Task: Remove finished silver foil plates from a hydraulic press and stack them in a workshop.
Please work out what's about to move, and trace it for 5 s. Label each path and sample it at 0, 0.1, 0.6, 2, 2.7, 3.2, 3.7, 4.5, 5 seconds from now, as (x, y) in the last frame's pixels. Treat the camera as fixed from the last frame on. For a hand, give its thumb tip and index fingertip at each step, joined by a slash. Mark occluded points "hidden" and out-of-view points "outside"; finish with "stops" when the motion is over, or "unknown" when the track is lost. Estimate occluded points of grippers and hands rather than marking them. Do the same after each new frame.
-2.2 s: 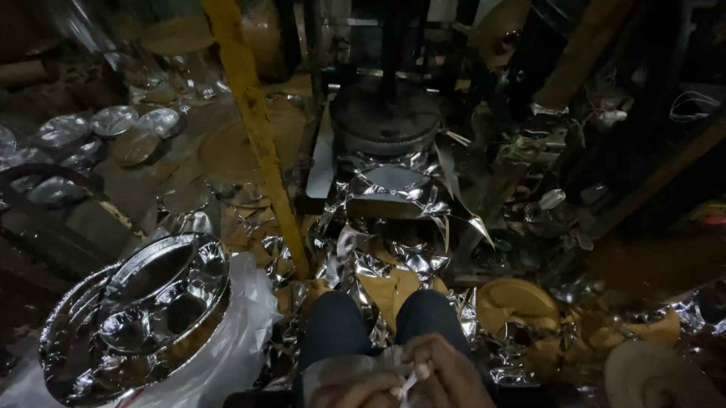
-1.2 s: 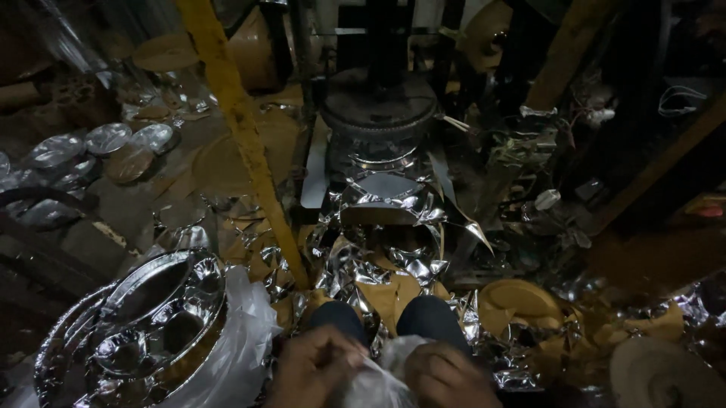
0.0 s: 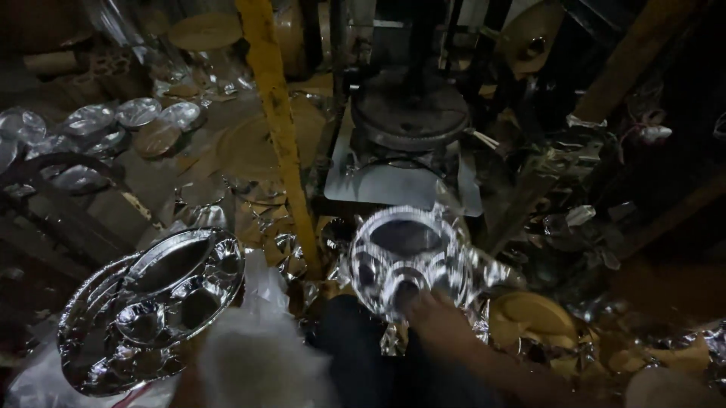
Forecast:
plastic-wrapped bundle of foil plates: (259, 363) (152, 364) (64, 80) hidden hidden hidden hidden hidden hidden
silver foil compartment plate: (408, 263) (414, 293) (411, 311) (143, 288) (158, 315) hidden hidden hidden hidden
stack of silver foil plates: (176, 289) (176, 289) (176, 289) (176, 289) (152, 338) hidden hidden hidden hidden
silver foil compartment plate: hidden hidden hidden hidden hidden hidden (405, 156) (395, 329) (401, 365)
left hand: outside/(218, 399) (183, 394)/(188, 384) (94, 198)/(103, 183) (94, 309)/(54, 314) (129, 328)/(89, 325) unknown
right hand: (423, 324)/(413, 307) (433, 344)/(419, 323) (447, 354)/(437, 332) (441, 373)/(431, 333) (442, 367)/(431, 328) (438, 363)/(426, 324) (419, 212)/(414, 187) (444, 393)/(446, 387) outside

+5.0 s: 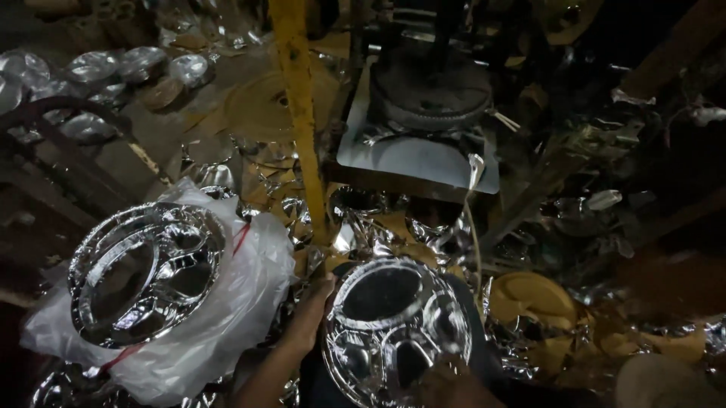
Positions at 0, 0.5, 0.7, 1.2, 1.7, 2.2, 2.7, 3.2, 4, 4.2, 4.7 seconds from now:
silver foil compartment plate: (397, 331) (392, 331) (386, 335) (389, 332) (394, 340) (386, 332) (382, 315) (394, 314) (394, 314) hidden hidden
silver foil compartment plate: (147, 274) (147, 274) (147, 274) (148, 252) (142, 256) stops
silver foil compartment plate: hidden hidden hidden hidden hidden hidden hidden hidden (437, 212) (416, 304) (399, 305)
left hand: (327, 280)/(339, 278) (350, 289)/(331, 271) (266, 269)/(241, 242) (214, 289)/(214, 257) outside/(382, 403) (348, 312)/(339, 275) (336, 301)/(329, 276) (347, 308)/(335, 284) (344, 296)/(340, 275) (335, 281)/(333, 276) (343, 303)/(340, 268)
right hand: (429, 404)/(421, 392) (392, 406)/(379, 394) (387, 402)/(373, 389) (405, 389)/(401, 370) (441, 375)/(437, 338) outside/(419, 377) (437, 356)/(434, 324) (437, 214)/(434, 200) (424, 266)/(418, 251) (422, 324)/(416, 307) (443, 312)/(454, 274)

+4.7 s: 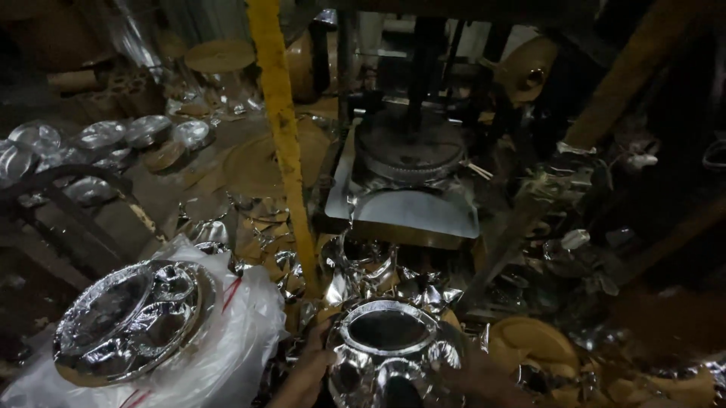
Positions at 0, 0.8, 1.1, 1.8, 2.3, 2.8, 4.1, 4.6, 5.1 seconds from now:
silver foil compartment plate: (392, 357) (390, 366) (389, 367) (390, 367) (390, 367) (396, 359) (378, 357) hidden hidden
silver foil compartment plate: hidden hidden hidden hidden hidden hidden (443, 310) (394, 358) (392, 358)
left hand: (336, 357)/(333, 320) (349, 349)/(335, 336) (352, 348)/(331, 335) (355, 348)/(332, 344) (354, 349)/(331, 342) (351, 357)/(335, 335) (344, 329)/(335, 325) (350, 341)/(327, 321) (350, 343)/(329, 339)
right hand: (436, 363)/(445, 323) (433, 369)/(448, 324) (431, 372)/(441, 339) (427, 364)/(445, 326) (428, 363)/(443, 331) (431, 340)/(448, 311) (444, 384)/(434, 357) outside/(425, 392) (441, 385)/(439, 329)

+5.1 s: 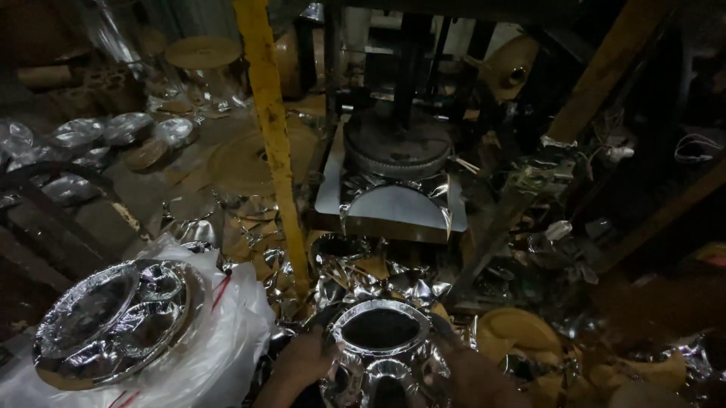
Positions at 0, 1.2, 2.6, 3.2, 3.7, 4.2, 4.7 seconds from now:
silver foil compartment plate: hidden hidden hidden (393, 172) (417, 318) (384, 350) (385, 361)
left hand: (341, 344)/(320, 342) (346, 347)/(322, 339) (348, 344)/(324, 328) (344, 334)/(323, 333) (338, 322)/(326, 317) (342, 337)/(322, 310) (342, 348)/(330, 317)
right hand: (432, 381)/(429, 327) (425, 361)/(439, 319) (401, 248)/(415, 228) (393, 215)/(395, 197) (408, 382)/(400, 364) unknown

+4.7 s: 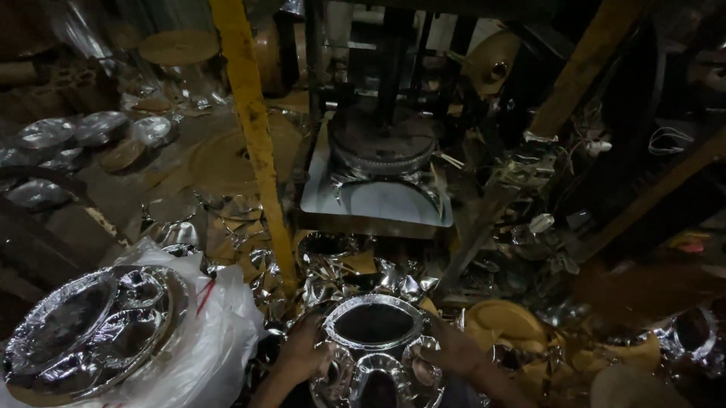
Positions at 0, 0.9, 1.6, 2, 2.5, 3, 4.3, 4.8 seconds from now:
silver foil compartment plate: hidden hidden hidden hidden hidden (382, 188) (377, 349) (371, 355)
left hand: (334, 343)/(321, 313) (337, 342)/(327, 327) (338, 342)/(321, 322) (339, 342)/(322, 322) (328, 339)/(325, 317) (331, 335)/(326, 315) (337, 328)/(318, 309) (336, 337)/(327, 320)
right hand: (418, 348)/(427, 312) (414, 351)/(426, 312) (413, 353)/(428, 312) (415, 352)/(427, 313) (389, 243)/(397, 219) (380, 239)/(374, 224) unknown

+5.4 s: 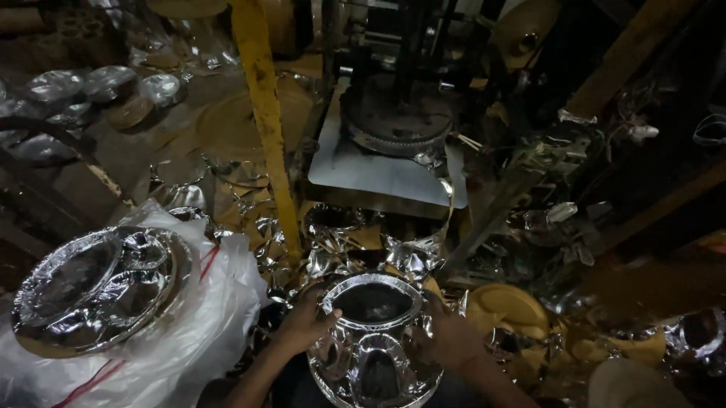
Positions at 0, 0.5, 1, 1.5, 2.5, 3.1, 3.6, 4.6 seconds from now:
silver foil compartment plate: hidden hidden hidden hidden (392, 156) (379, 337) (374, 343) (378, 344)
left hand: (340, 312)/(328, 291) (341, 312)/(324, 290) (342, 315)/(325, 291) (340, 315)/(325, 295) (339, 315)/(322, 292) (333, 291)/(324, 282) (339, 306)/(329, 288) (342, 305)/(331, 288)
right hand: (408, 332)/(429, 290) (410, 328)/(427, 293) (413, 319)/(428, 293) (412, 319)/(427, 291) (407, 208)/(399, 185) outside/(387, 390) (398, 352)/(414, 306) (407, 336)/(441, 292)

